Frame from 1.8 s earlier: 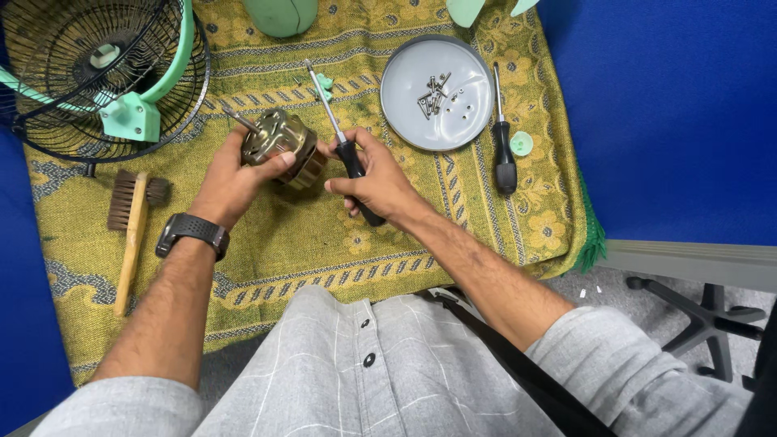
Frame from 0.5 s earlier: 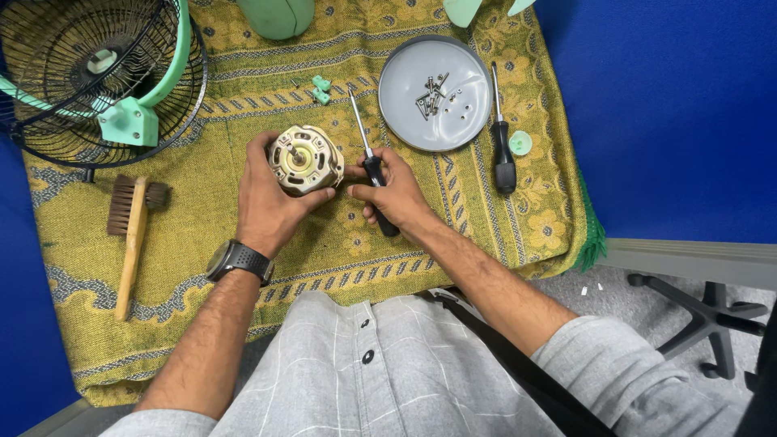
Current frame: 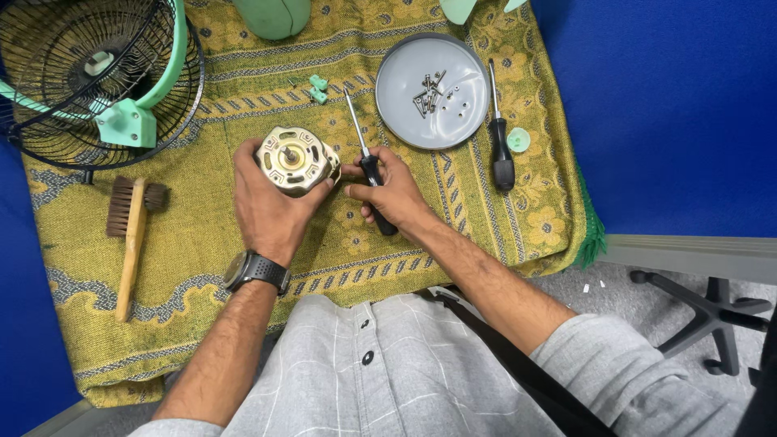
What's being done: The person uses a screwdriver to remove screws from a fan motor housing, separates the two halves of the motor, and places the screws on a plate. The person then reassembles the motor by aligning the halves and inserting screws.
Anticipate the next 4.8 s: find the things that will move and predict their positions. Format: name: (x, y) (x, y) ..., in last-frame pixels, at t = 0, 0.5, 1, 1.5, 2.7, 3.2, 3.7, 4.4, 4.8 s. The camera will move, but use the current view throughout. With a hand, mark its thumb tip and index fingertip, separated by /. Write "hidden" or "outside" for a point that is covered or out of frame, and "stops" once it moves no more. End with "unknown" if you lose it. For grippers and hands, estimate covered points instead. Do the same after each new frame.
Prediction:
black-handled screwdriver: (369, 165) (368, 164) (369, 165) (386, 168) (465, 167) (539, 151) (558, 126) (564, 105) (564, 101)
left hand: (329, 181)/(258, 140) (334, 186)/(264, 148) (333, 189)/(267, 147) (335, 205)/(253, 145) (460, 180)/(448, 168) (498, 124)/(488, 106) (476, 86)/(468, 73) (492, 68)/(481, 58) (490, 53)/(481, 51)
right hand: (350, 191)/(362, 165) (349, 191)/(360, 164) (349, 190)/(360, 163) (369, 187)/(377, 165) (449, 178)/(450, 172) (522, 157)/(520, 151) (548, 136)/(543, 122) (551, 116)/(547, 105) (550, 112)/(546, 101)

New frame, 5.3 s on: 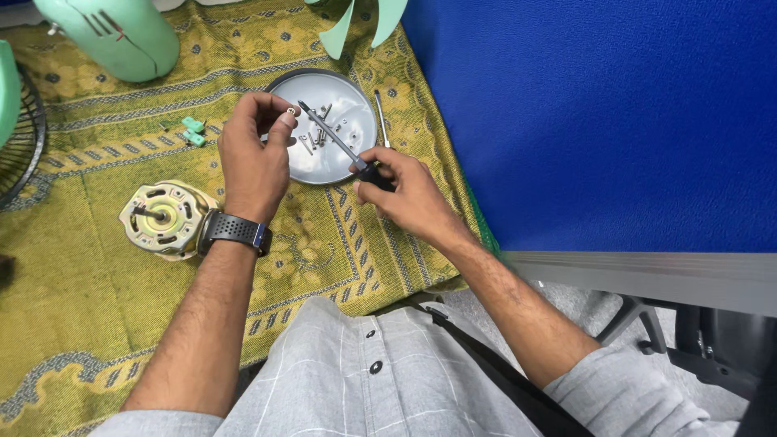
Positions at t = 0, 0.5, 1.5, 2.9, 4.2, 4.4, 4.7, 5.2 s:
black-handled screwdriver: (365, 170) (324, 203) (299, 227) (285, 194) (298, 185) (298, 185) (298, 186) (305, 184)
long metal screw: (290, 113) (212, 158) (185, 234) (215, 245) (227, 241) stops
left hand: (290, 112)/(287, 105) (220, 160)/(217, 152) (180, 237)/(184, 226) (204, 247)/(213, 242) (218, 252)/(225, 242) (217, 251)/(226, 243) (217, 252)/(227, 241) (212, 254)/(220, 238)
right hand: (359, 190)/(355, 172) (321, 225)/(315, 198) (297, 251)/(282, 226) (298, 201)/(296, 171) (307, 180)/(309, 167) (307, 179)/(309, 167) (306, 181)/(309, 168) (313, 177)/(316, 168)

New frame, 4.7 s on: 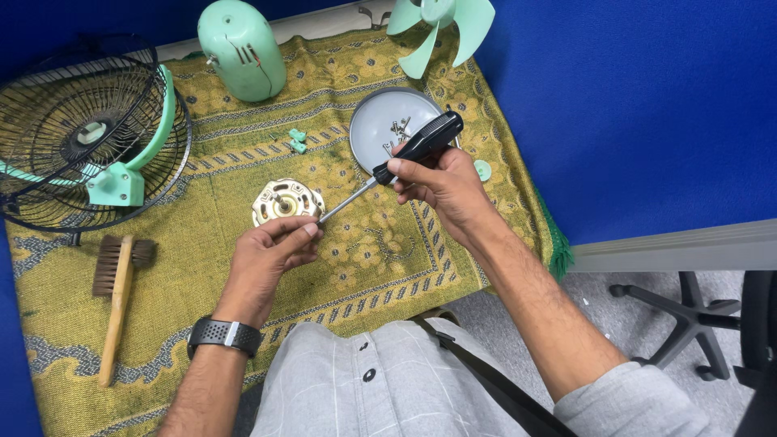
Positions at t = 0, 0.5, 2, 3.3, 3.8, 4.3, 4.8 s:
black-handled screwdriver: (385, 171) (390, 170) (405, 145) (350, 162) (317, 184) (314, 166) (318, 167)
long metal screw: (317, 223) (313, 223) (322, 192) (315, 214) hidden hidden hidden
left hand: (310, 230)/(316, 223) (305, 232)/(310, 220) (278, 240)/(221, 212) (318, 228)/(261, 182) stops
right hand: (395, 165)/(394, 156) (400, 163)/(400, 157) (414, 136)/(418, 134) (342, 166)/(355, 151) (312, 201)/(314, 180) (317, 172)/(296, 120) (311, 169)/(285, 122)

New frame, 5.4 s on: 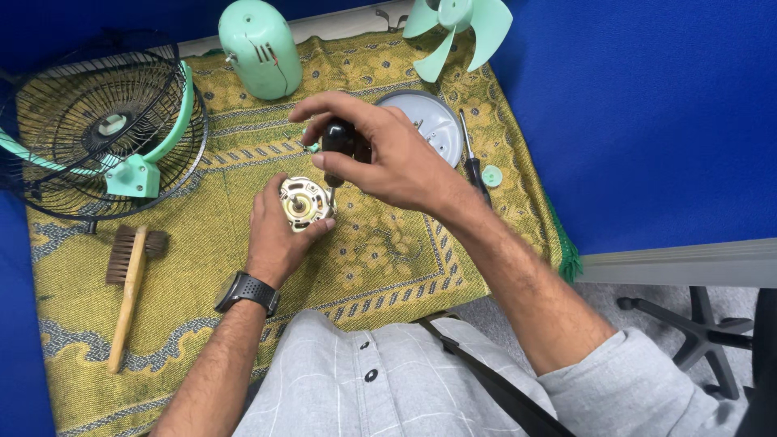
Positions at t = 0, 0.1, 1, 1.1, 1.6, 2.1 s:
metal fan motor: (305, 203) (305, 203) (321, 201) stops
black-handled screwdriver: (335, 164) (330, 164) (323, 148) (325, 151) (332, 150) (323, 159)
left hand: (332, 227)/(278, 175) (331, 227)/(279, 175) (354, 173)/(335, 149) (351, 177)/(336, 156) (351, 175)/(342, 156) (346, 178)/(336, 164)
right hand: (316, 160)/(299, 119) (332, 163)/(302, 126) (318, 166)/(321, 116) (315, 173)/(317, 116) (315, 181)/(298, 124) (319, 186)/(300, 135)

